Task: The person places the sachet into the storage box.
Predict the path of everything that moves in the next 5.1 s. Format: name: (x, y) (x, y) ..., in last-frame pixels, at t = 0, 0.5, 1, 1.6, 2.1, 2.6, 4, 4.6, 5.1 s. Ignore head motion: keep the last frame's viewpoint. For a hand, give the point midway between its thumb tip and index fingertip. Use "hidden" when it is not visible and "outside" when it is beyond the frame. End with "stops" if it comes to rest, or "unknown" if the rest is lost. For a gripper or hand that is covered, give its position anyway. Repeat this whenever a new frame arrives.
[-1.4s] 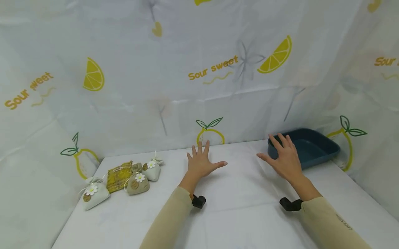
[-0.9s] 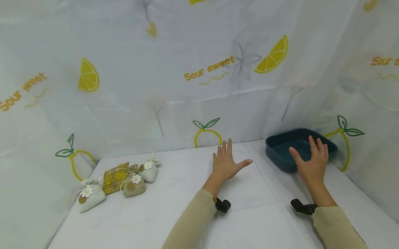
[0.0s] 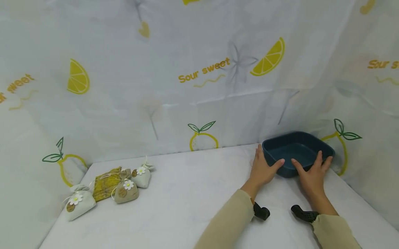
dark blue storage box: (297, 153) (295, 154) (289, 159) (274, 162) (256, 162) (247, 162) (203, 164) (197, 164) (197, 164)
left hand: (276, 151) (275, 154) (264, 156) (246, 156) (232, 156) (228, 161) (184, 164) (177, 164) (167, 165)
right hand: (315, 157) (316, 157) (321, 156) (309, 154) (287, 155) (275, 158) (230, 161) unknown

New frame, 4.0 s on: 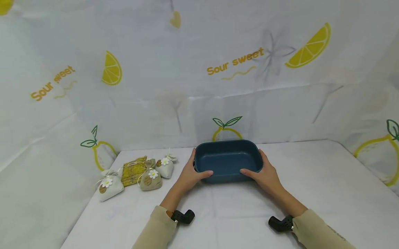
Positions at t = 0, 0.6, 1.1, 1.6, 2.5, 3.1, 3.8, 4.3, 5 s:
white sachet with daisy: (165, 167) (165, 167) (165, 167) (165, 167) (170, 168) (171, 168) (175, 161) (179, 155) (200, 148)
left hand: (207, 160) (201, 158) (191, 159) (184, 161) (181, 168) (180, 169) (184, 160) (190, 153) (209, 147)

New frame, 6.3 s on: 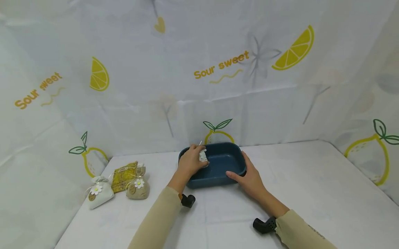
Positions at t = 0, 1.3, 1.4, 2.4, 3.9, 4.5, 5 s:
tan burlap sachet with daisy: (138, 188) (138, 188) (138, 188) (138, 188) (144, 184) (144, 179) (157, 167)
left hand: (212, 156) (206, 155) (202, 156) (158, 174) (157, 185) (157, 179) (171, 165)

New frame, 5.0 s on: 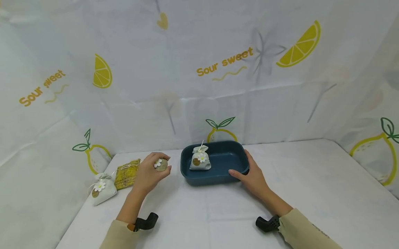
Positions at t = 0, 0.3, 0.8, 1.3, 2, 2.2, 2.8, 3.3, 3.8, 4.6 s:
tan burlap sachet with daisy: (160, 165) (177, 157) (206, 149) (218, 149) (220, 152) (222, 155) (221, 159) (220, 161) (218, 159) (216, 160)
left hand: (174, 163) (190, 156) (218, 148) (228, 149) (232, 155) (232, 159) (232, 160) (228, 160) (223, 157) (167, 156)

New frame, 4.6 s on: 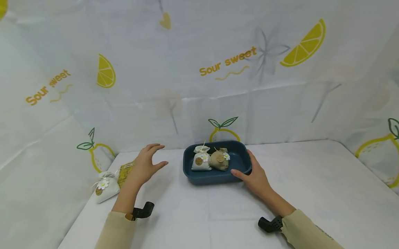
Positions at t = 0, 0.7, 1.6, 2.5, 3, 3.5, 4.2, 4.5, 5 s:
yellow sachet: (125, 172) (125, 172) (142, 170) (141, 166) (153, 159) (181, 151) (205, 159) (207, 160) (207, 165)
left hand: (170, 155) (147, 162) (151, 169) (153, 164) (165, 158) (194, 150) (216, 158) stops

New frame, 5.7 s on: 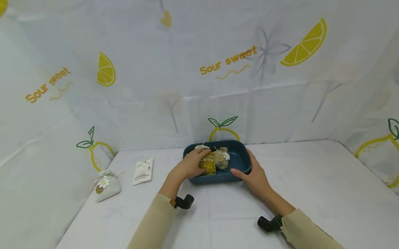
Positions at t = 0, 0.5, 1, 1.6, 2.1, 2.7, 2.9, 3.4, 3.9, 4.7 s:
flat white packet: (143, 172) (143, 172) (143, 172) (143, 172) (150, 168) (149, 169) (148, 168) (155, 156) (179, 154) (218, 156)
left hand: (214, 160) (183, 149) (157, 153) (156, 165) (157, 167) (154, 165) (154, 162) (162, 150) (186, 149) (226, 150)

